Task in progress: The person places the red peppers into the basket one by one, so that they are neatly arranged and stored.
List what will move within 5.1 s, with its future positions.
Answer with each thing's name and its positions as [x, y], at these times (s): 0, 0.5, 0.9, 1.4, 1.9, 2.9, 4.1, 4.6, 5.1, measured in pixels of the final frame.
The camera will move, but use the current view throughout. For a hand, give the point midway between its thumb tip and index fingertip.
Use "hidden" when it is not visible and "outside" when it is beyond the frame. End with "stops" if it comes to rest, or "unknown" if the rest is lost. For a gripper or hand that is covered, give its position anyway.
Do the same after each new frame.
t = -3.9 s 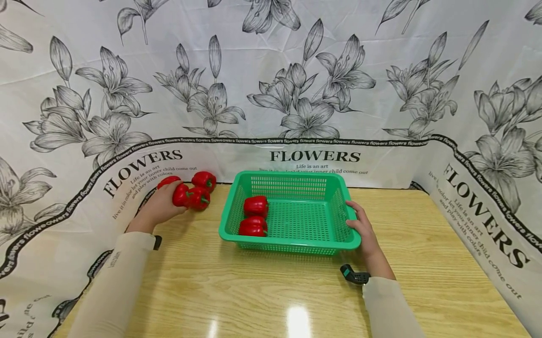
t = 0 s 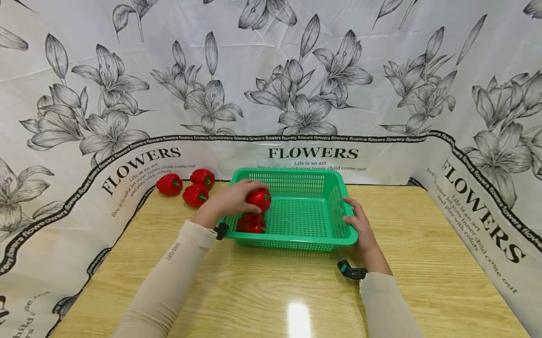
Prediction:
red bell pepper: [257, 200] [266, 205] [274, 208] [281, 213] [283, 219] [283, 224] stops
left hand: [274, 200] [279, 203] [288, 205] [296, 210] [297, 216] [298, 223] [296, 216] [286, 204] [264, 189]

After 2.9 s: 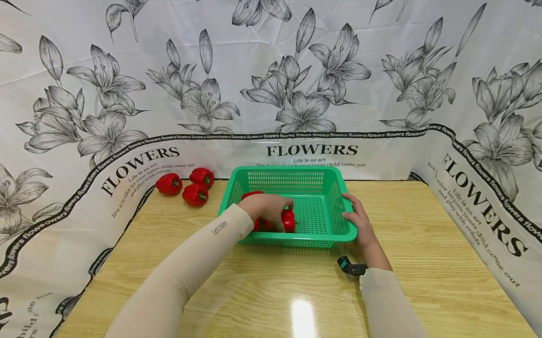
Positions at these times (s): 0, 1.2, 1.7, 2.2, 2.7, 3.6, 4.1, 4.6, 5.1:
left hand: [297, 221] [295, 213] [284, 202] [262, 187] [246, 179] [227, 180] [222, 183] [217, 188] [214, 191]

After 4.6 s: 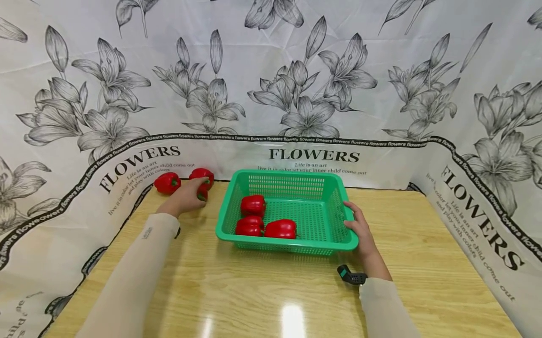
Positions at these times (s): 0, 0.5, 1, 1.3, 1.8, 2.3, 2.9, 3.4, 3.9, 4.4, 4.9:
red bell pepper: [198, 194] [198, 194] [200, 195] [199, 195] [198, 195] [198, 197] [198, 203] [200, 200] [199, 197] [205, 193] [211, 191]
left hand: [217, 190] [214, 193] [212, 193] [209, 193] [207, 194] [208, 197] [210, 199] [213, 199] [213, 196] [217, 191] [224, 187]

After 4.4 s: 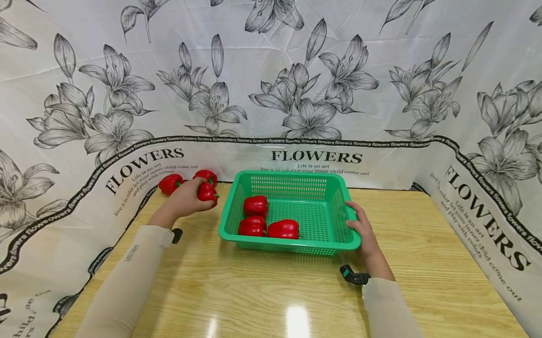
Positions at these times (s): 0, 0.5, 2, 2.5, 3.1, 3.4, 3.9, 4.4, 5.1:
red bell pepper: [206, 193] [212, 191] [243, 189] [257, 190] [267, 194] [270, 195] [275, 198] [281, 201] [284, 206]
left hand: [219, 192] [226, 188] [258, 189] [270, 189] [281, 191] [283, 192] [289, 196] [295, 200] [299, 204]

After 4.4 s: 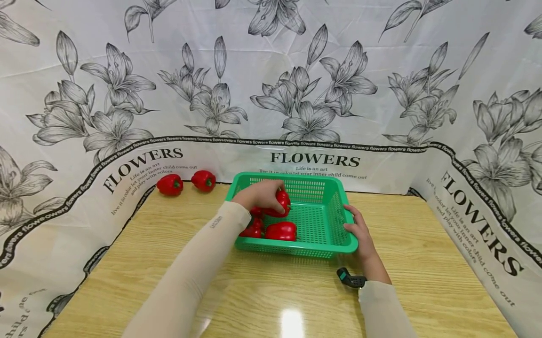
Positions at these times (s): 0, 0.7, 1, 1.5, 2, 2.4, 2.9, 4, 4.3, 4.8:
left hand: [293, 202] [297, 206] [296, 208] [296, 209] [296, 209] [296, 209] [294, 204] [280, 190] [273, 190] [262, 186]

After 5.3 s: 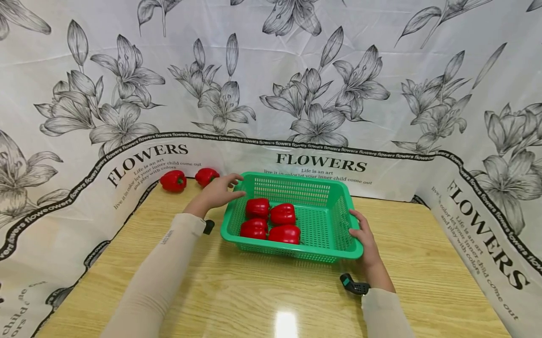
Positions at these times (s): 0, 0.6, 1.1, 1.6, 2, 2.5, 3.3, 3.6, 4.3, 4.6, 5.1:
left hand: [253, 187] [232, 180] [220, 176] [208, 174] [202, 175] [193, 177] [190, 175] [190, 174] [192, 177] [192, 180] [195, 181]

